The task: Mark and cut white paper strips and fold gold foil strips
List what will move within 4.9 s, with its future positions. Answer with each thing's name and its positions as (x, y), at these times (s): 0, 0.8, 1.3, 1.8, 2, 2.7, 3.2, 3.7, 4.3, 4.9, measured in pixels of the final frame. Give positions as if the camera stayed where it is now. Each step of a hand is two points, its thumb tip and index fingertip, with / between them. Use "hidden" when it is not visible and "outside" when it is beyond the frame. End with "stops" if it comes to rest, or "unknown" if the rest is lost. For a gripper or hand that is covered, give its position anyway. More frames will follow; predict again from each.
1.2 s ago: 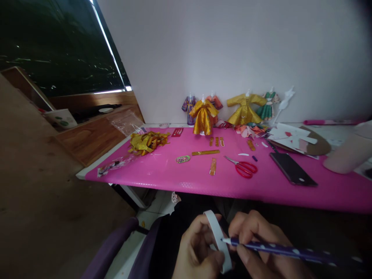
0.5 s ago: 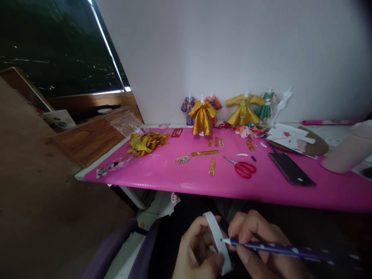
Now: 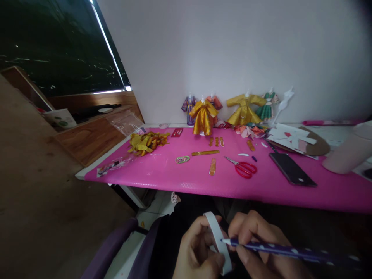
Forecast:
right hand: (240, 240)/(248, 254) (236, 232)/(244, 248) (242, 241)/(249, 253) (241, 236)/(247, 250) (239, 236)/(248, 251) (241, 239)/(248, 252) (236, 234)/(244, 249) (238, 234)/(246, 248) (240, 236)/(245, 250) (242, 236)/(247, 249)

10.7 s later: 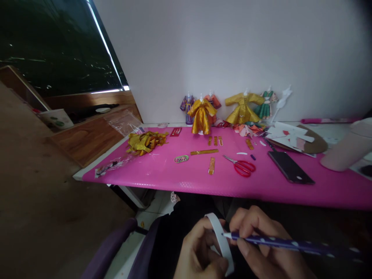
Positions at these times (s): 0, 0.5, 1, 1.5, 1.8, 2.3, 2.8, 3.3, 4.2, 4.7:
left hand: (228, 267)/(224, 228) (226, 267)/(223, 227) (228, 265)/(224, 227) (231, 266)/(227, 227) (231, 265)/(228, 227) (230, 266)/(227, 228) (231, 269)/(229, 234) stops

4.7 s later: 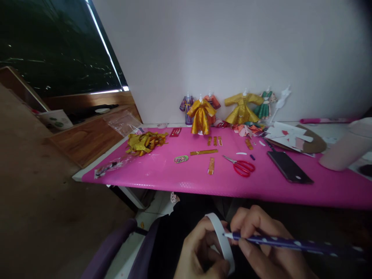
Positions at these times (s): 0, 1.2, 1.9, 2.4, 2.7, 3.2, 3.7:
purple polka-dot pen: (294, 245) (293, 245) (294, 245) (292, 244) (294, 244) (292, 244) (306, 235)
left hand: (230, 271)/(228, 234) (232, 274)/(232, 239) (232, 273)/(231, 241) (233, 274)/(233, 242) (231, 275)/(232, 240) (229, 272)/(232, 239) (232, 264)/(226, 226)
right hand: (245, 233)/(251, 245) (242, 231)/(250, 246) (242, 232)/(250, 246) (245, 234)/(252, 247) (243, 231)/(250, 243) (242, 231)/(250, 243) (250, 226)/(258, 238)

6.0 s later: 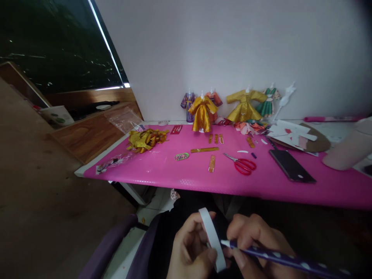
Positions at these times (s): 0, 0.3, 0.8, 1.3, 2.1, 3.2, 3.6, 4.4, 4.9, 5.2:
left hand: (221, 252)/(215, 218) (224, 252)/(217, 217) (223, 250)/(217, 218) (222, 248)/(217, 216) (222, 251)/(216, 216) (227, 258)/(218, 220) (230, 259)/(217, 217) (227, 258)/(219, 220) (225, 256)/(219, 218) (226, 254)/(219, 217)

